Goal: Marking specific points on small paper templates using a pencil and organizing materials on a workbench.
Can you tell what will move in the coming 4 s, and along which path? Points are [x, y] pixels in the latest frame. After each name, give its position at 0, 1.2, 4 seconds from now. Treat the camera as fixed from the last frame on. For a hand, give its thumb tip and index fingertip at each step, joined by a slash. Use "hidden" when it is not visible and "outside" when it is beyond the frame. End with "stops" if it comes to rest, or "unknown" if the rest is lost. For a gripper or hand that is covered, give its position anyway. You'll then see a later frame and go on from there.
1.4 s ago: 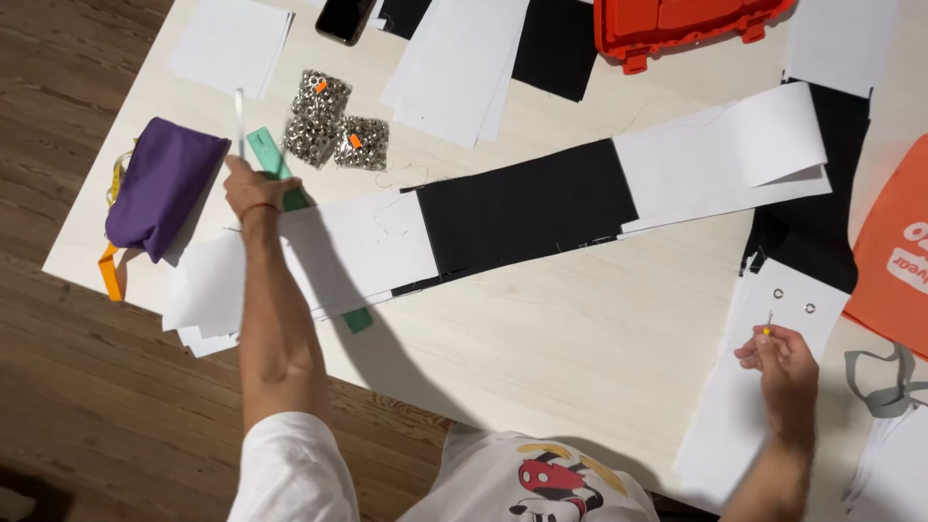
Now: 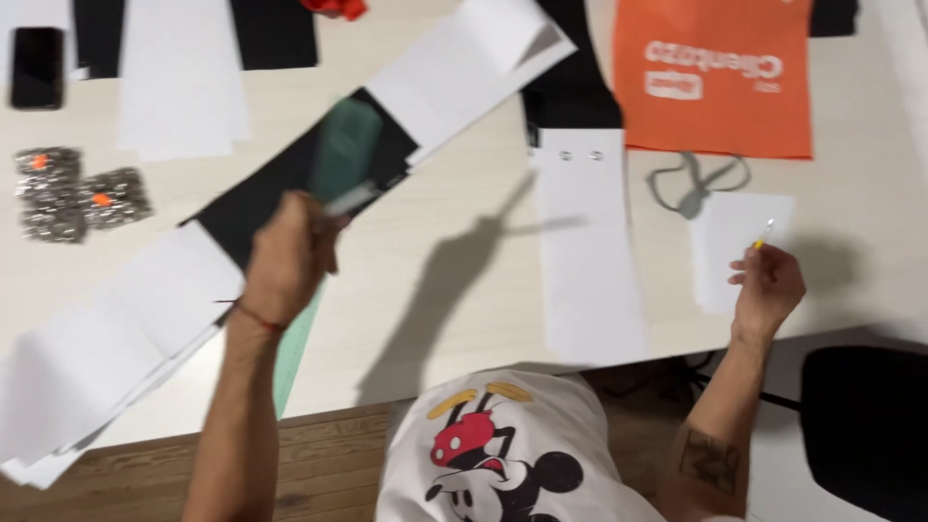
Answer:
green plastic ruler: [319, 246] [394, 294] [399, 271]
clear ballpoint pen: [339, 206] [414, 290] [356, 275]
left hand: [341, 224]/[320, 228] [409, 315]/[403, 318] outside
right hand: [755, 246]/[757, 249] [767, 218]/[783, 190] unknown

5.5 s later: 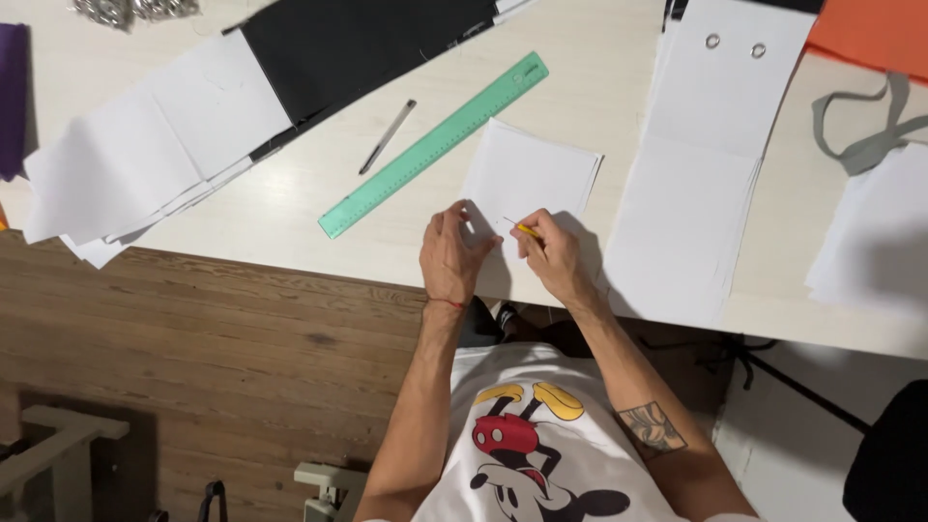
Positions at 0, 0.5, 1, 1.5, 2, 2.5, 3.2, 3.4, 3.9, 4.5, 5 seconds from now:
stack of white square sheets: [532, 184] [523, 119] stops
left hand: [500, 242]/[467, 208] [496, 225]/[476, 217] [497, 217]/[492, 219] [493, 218]/[491, 220] [494, 218]/[492, 220] [504, 225]/[482, 198] [505, 224]/[482, 200] [506, 224]/[483, 200] [508, 224]/[493, 208] [504, 217]/[502, 218] [508, 215]/[506, 214]
right hand: [516, 230]/[520, 230] [520, 236]/[521, 226] [523, 232]/[526, 228] [525, 233]/[529, 230] [524, 229]/[526, 227] [530, 222]/[527, 220] [529, 224]/[525, 219] [527, 224]/[524, 218] [527, 228]/[527, 221] [506, 247]/[513, 254] [508, 244]/[513, 252]

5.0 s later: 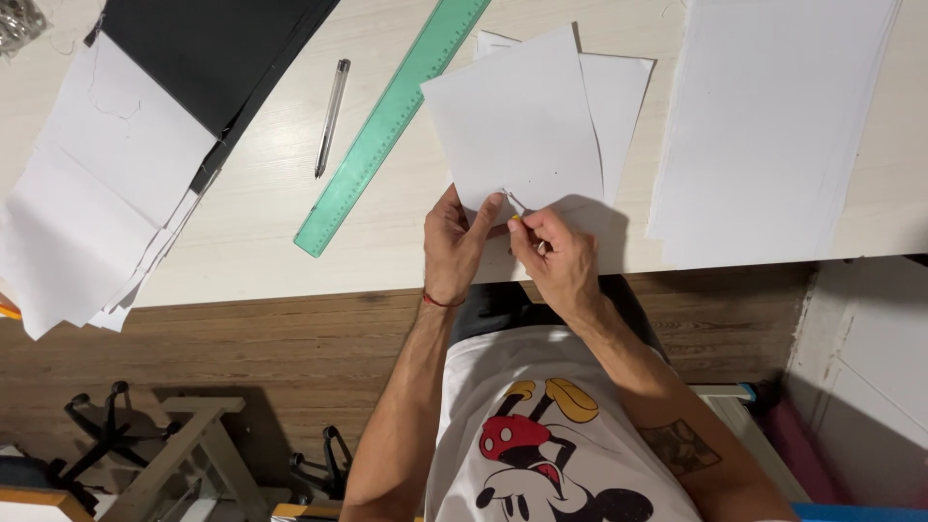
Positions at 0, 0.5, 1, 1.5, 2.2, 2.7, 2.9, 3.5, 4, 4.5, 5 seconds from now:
yellow-handled seam ripper: [518, 218] [520, 217] [515, 215] [513, 211] [537, 186] [524, 168] [517, 166] [511, 167] stops
left hand: [500, 196]/[499, 192] [502, 199]/[497, 189] [495, 201]/[495, 206] [498, 202]/[498, 215] [493, 196]/[493, 202] [486, 198]/[489, 198] [486, 198]/[488, 198] [489, 197]/[490, 205] [487, 196]/[489, 202] [494, 201]/[491, 209] [496, 204]/[489, 219]
right hand: [511, 226]/[521, 233] [510, 224]/[519, 232] [509, 223]/[519, 223] [509, 222]/[517, 224] [534, 187]/[534, 178] [522, 173]/[518, 172] [515, 172]/[514, 172] [505, 174]/[506, 177] stops

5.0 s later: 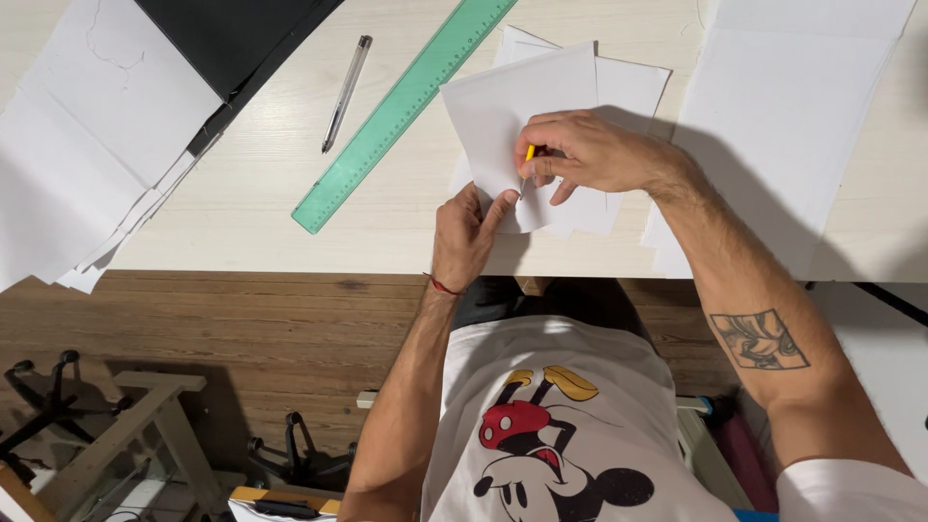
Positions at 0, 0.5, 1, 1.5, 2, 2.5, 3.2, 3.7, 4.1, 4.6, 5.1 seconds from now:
yellow-handled seam ripper: [528, 160] [527, 163] [549, 132] [592, 182] [587, 206] [579, 206] [576, 206] [569, 199] [564, 199] [562, 198] [538, 224]
white square sheet: [523, 133] [520, 135] [534, 140] [531, 137] [516, 139] [510, 138] [510, 142] [504, 143] [508, 140] [508, 142] [496, 143]
left hand: [511, 198]/[500, 213] [514, 197]/[504, 211] [507, 196]/[503, 211] [533, 199]/[494, 181] [523, 196]/[488, 180] [533, 204]/[500, 192] [535, 202]/[502, 192] [538, 216]/[489, 177] [540, 217]/[492, 172] [541, 216]/[494, 175] [535, 210]/[502, 186]
right hand: [523, 170]/[526, 177] [523, 175]/[525, 181] [546, 133]/[541, 138] [582, 188]/[589, 174] [573, 209]/[581, 198] [566, 206]/[572, 197] [559, 204]/[566, 195] [568, 201]/[564, 196] [563, 201]/[558, 198] [560, 199]/[556, 197] [532, 234]/[542, 227]

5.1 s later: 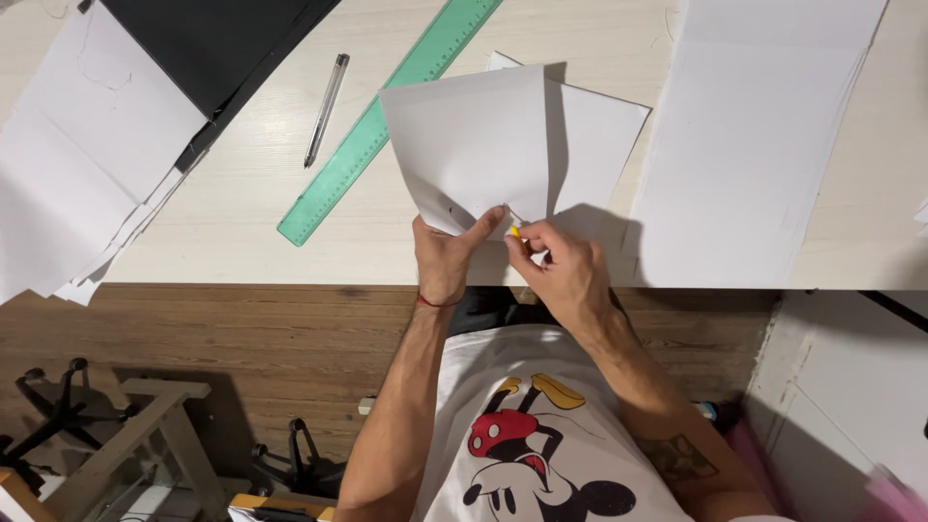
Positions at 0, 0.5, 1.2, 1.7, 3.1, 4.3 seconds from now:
yellow-handled seam ripper: [515, 231] [511, 225] [514, 220] [513, 219] [521, 169] [596, 139]
left hand: [512, 217]/[481, 193] [506, 211]/[479, 193] [512, 209]/[484, 190] [509, 209]/[480, 189] [505, 211]/[474, 188] [494, 212]/[474, 193]
right hand: [509, 241]/[520, 234] [509, 234]/[513, 234] [512, 229]/[517, 229] [507, 228]/[514, 228] [524, 170]/[518, 176] [597, 134]/[580, 146]

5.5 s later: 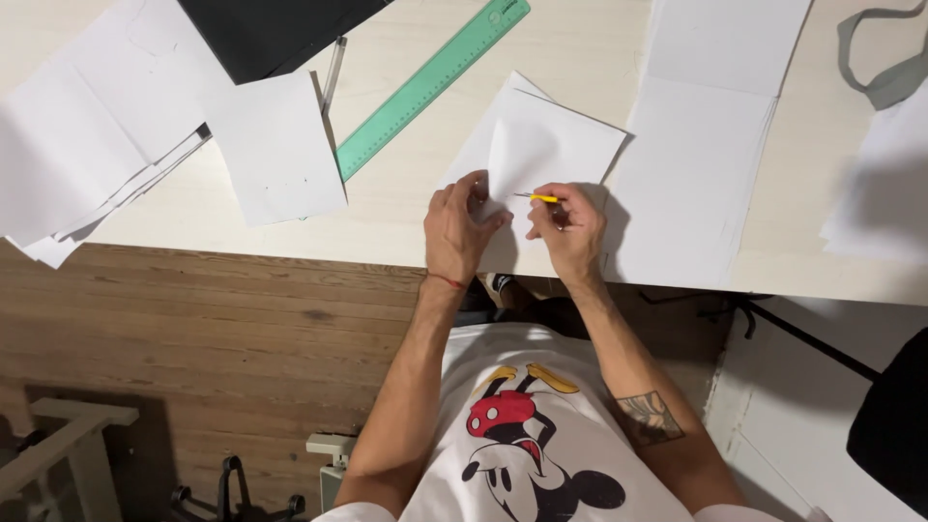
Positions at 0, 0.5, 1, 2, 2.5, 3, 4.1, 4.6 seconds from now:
yellow-handled seam ripper: [542, 197] [536, 213] [537, 213] [536, 216] [535, 213] [534, 210] [538, 217] [539, 217]
white square sheet: [551, 162] [551, 166] [572, 157] [596, 155] [583, 158] stops
left hand: [509, 221]/[481, 183] [486, 206]/[481, 183] [494, 202]/[494, 188] [493, 202]/[494, 189] [498, 215]/[475, 179] stops
right hand: [534, 205]/[537, 196] [530, 214]/[534, 207] stops

